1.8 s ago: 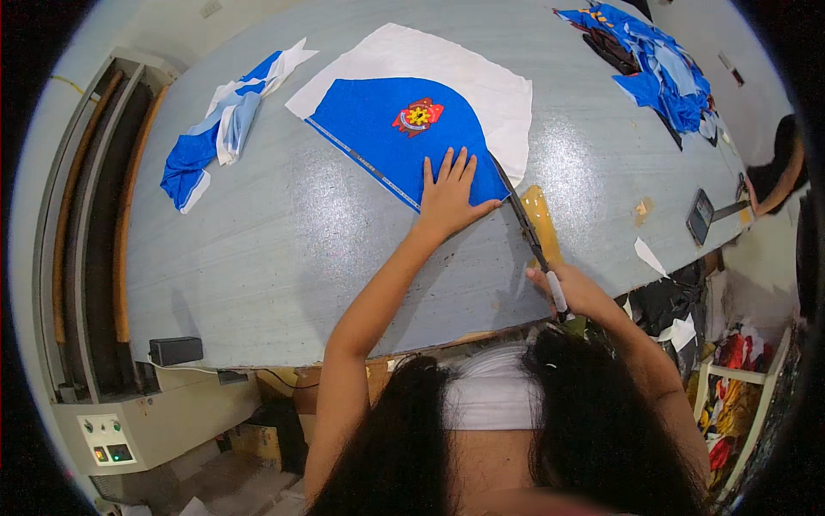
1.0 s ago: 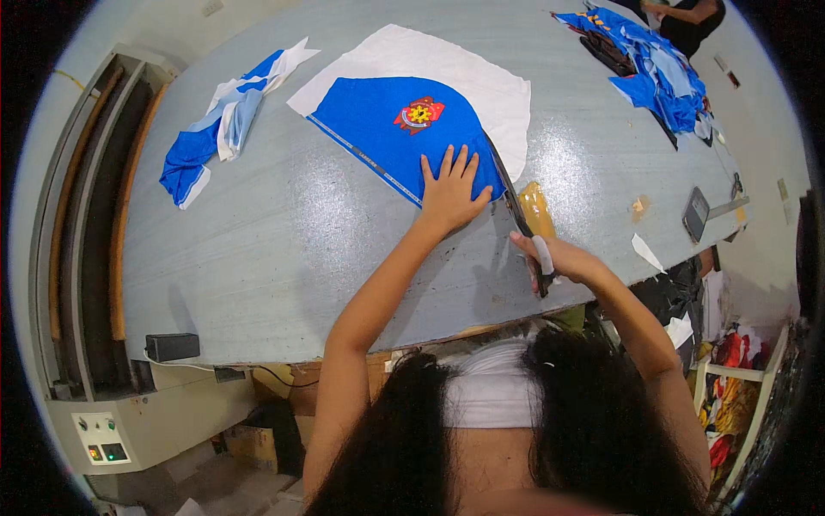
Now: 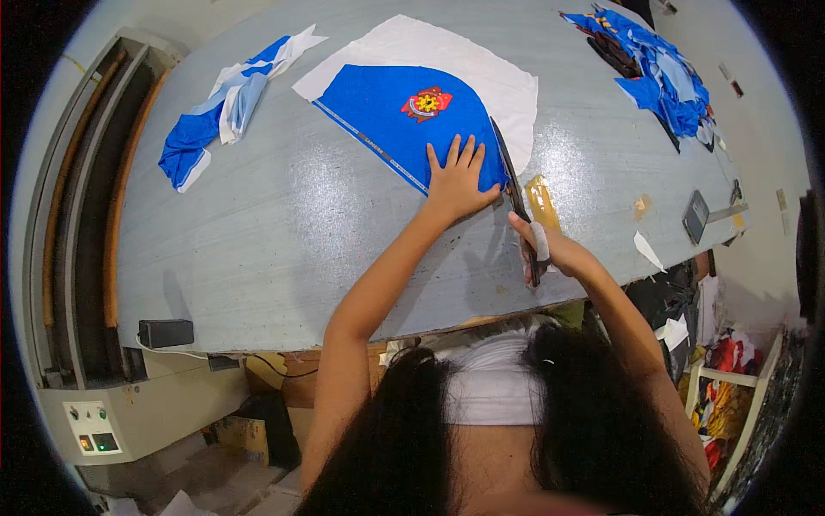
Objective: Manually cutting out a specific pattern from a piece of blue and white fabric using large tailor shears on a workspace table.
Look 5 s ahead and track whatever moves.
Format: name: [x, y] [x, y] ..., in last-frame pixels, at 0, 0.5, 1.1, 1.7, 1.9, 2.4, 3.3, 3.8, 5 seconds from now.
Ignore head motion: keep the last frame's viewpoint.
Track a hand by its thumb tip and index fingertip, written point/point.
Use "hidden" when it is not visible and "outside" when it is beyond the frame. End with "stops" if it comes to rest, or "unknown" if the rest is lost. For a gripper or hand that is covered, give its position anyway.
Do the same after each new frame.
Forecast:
large black tailor shears: [518, 204] [519, 206] [518, 191] [516, 189] [517, 190] [518, 180] [518, 169] [518, 158] [529, 137]
right hand: [512, 213]/[531, 255] [511, 220]/[522, 259] [511, 199]/[524, 235] [507, 201]/[518, 231] [508, 208]/[520, 228] [506, 191]/[523, 223] [507, 180]/[526, 213] [508, 176]/[530, 202] [527, 158]/[557, 181]

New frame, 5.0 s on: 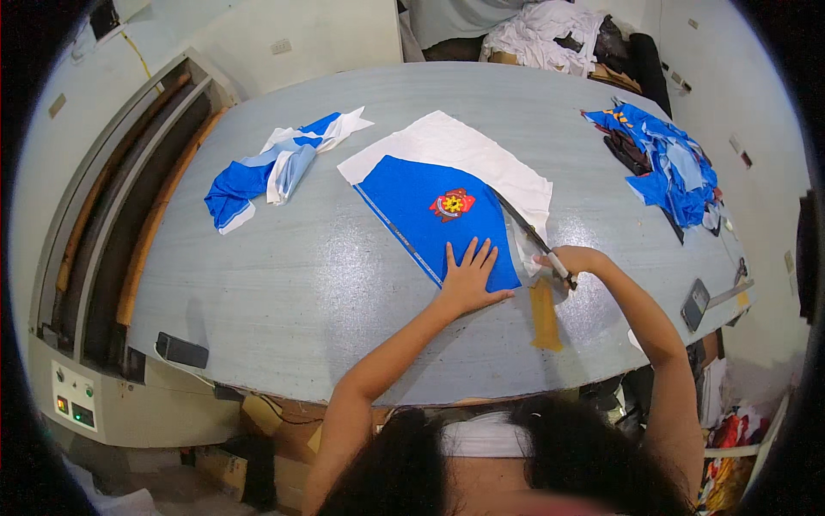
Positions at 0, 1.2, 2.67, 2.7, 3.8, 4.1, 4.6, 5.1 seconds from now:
large black tailor shears: [538, 240] [540, 268] [550, 327] [549, 327] [534, 312] [533, 315] [524, 312] [521, 307]
blue and white fabric with red emblem: [449, 199] [453, 213] [459, 247] [458, 248] [432, 260] stops
left hand: [511, 295]/[494, 247] [491, 332]/[503, 306] [504, 286]/[496, 248] [504, 285]/[496, 248] [433, 242]/[407, 218] [477, 270]/[462, 235] [479, 276]/[463, 237] [481, 276]/[462, 238]
right hand: [534, 260]/[560, 281] [545, 285]/[558, 311] [550, 357]/[558, 369] [550, 353]/[557, 367] [536, 329]/[544, 346] [537, 341]/[544, 350] [526, 342]/[534, 349] [523, 332]/[532, 347]

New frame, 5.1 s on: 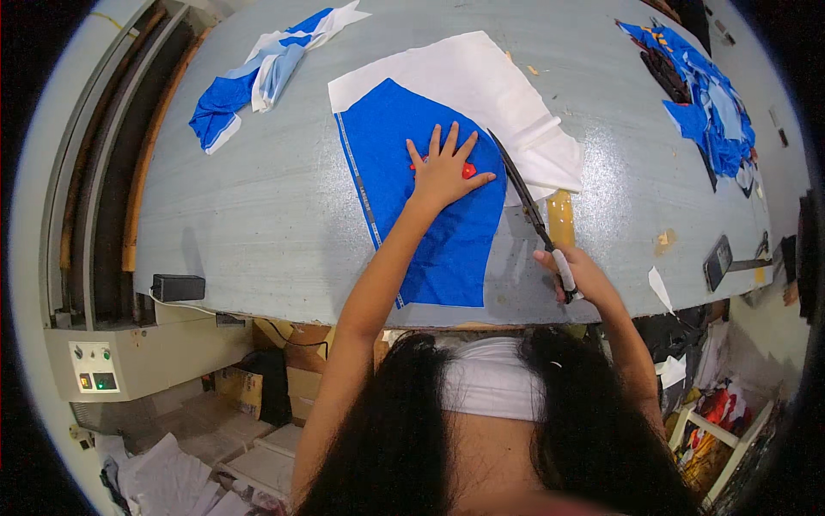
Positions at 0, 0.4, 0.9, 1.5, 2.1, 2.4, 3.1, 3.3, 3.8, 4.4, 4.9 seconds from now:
large black tailor shears: [538, 222] [539, 221] [545, 219] [547, 220] [539, 204] [532, 193] [536, 189] [538, 187] [535, 188] [541, 219] [541, 238]
left hand: [493, 179]/[473, 134] [493, 180]/[473, 134] [491, 180]/[472, 133] [492, 181]/[460, 130] [483, 186]/[445, 126] unknown
right hand: [538, 252]/[546, 268] [538, 253]/[552, 265] [546, 253]/[559, 264] [546, 253]/[557, 263] [543, 232]/[563, 249] [532, 222]/[557, 237] [543, 220]/[554, 221] [546, 218]/[557, 223] [545, 219]/[557, 220] [547, 251]/[552, 263] [549, 282]/[549, 281]

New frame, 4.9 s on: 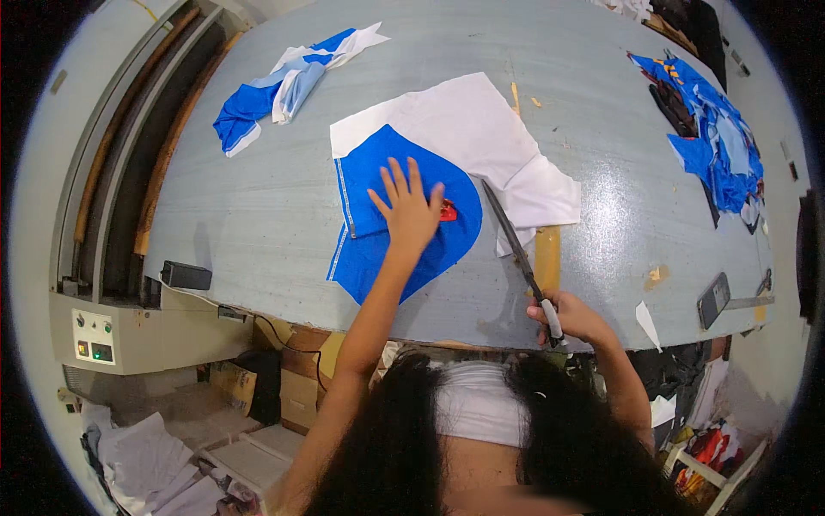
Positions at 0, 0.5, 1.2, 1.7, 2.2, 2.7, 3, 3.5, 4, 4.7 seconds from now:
large black tailor shears: [526, 267] [521, 269] [532, 291] [535, 281] [521, 249] [520, 251] [519, 253] [516, 236] [518, 228] [506, 207]
blue and white fabric with red emblem: [425, 193] [408, 211] [432, 185] [433, 192] [431, 191] [430, 192] [429, 192] [429, 193] hidden hidden
left hand: [441, 189]/[408, 160] [456, 269]/[414, 240] [527, 153]/[516, 123] [485, 207]/[470, 158] [483, 211]/[468, 156] unknown
right hand: [528, 310]/[532, 310] [530, 314]/[533, 314] [541, 338]/[542, 337] [542, 321]/[542, 321] [521, 280]/[529, 292] [520, 282]/[532, 294] [518, 287]/[531, 299] [515, 266]/[531, 280] [519, 259]/[538, 267] [502, 238]/[528, 250]

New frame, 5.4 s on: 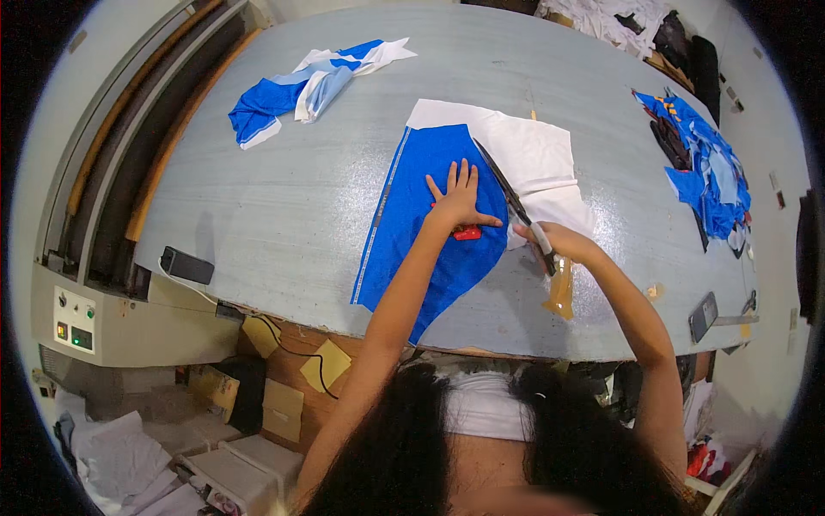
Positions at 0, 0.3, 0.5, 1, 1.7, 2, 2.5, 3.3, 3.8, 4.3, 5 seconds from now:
large black tailor shears: [520, 210] [514, 202] [512, 202] [504, 193] [497, 187] [495, 182] [493, 176] [562, 296] [547, 300] [526, 269] [527, 271]
blue and white fabric with red emblem: hidden hidden hidden [445, 204] [445, 205] [445, 206] [442, 204] [429, 220] [403, 228] [393, 226] [387, 231]
right hand: [518, 224]/[531, 249] [505, 216]/[522, 240] [505, 218]/[523, 228] [493, 200]/[502, 227] [484, 195]/[490, 210] [483, 185]/[491, 209] [481, 183]/[488, 202] [568, 330]/[577, 341] [555, 326]/[560, 337] [538, 301]/[553, 316] [536, 300]/[552, 310]

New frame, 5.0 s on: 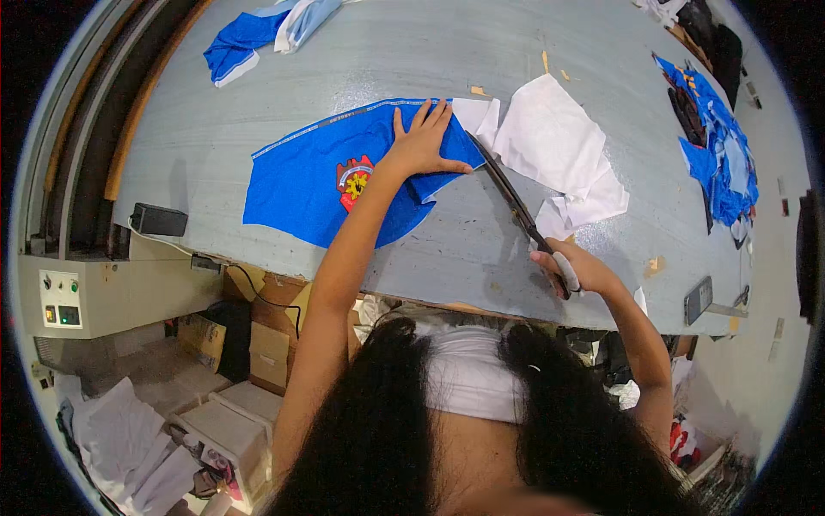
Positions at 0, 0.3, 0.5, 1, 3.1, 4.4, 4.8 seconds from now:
large black tailor shears: [526, 222] [524, 221] [516, 209] [512, 201] [497, 179] [491, 187] [487, 176]
left hand: [470, 176]/[445, 106] [468, 176]/[438, 105] [469, 176]/[438, 105] [469, 176]/[439, 104] [475, 175]/[435, 106] [475, 144]/[447, 115] unknown
right hand: [534, 256]/[549, 268] [529, 254]/[546, 267] [515, 242]/[540, 253] [509, 239]/[538, 250] [491, 205]/[520, 219] [492, 206]/[504, 245] [481, 193]/[495, 231]

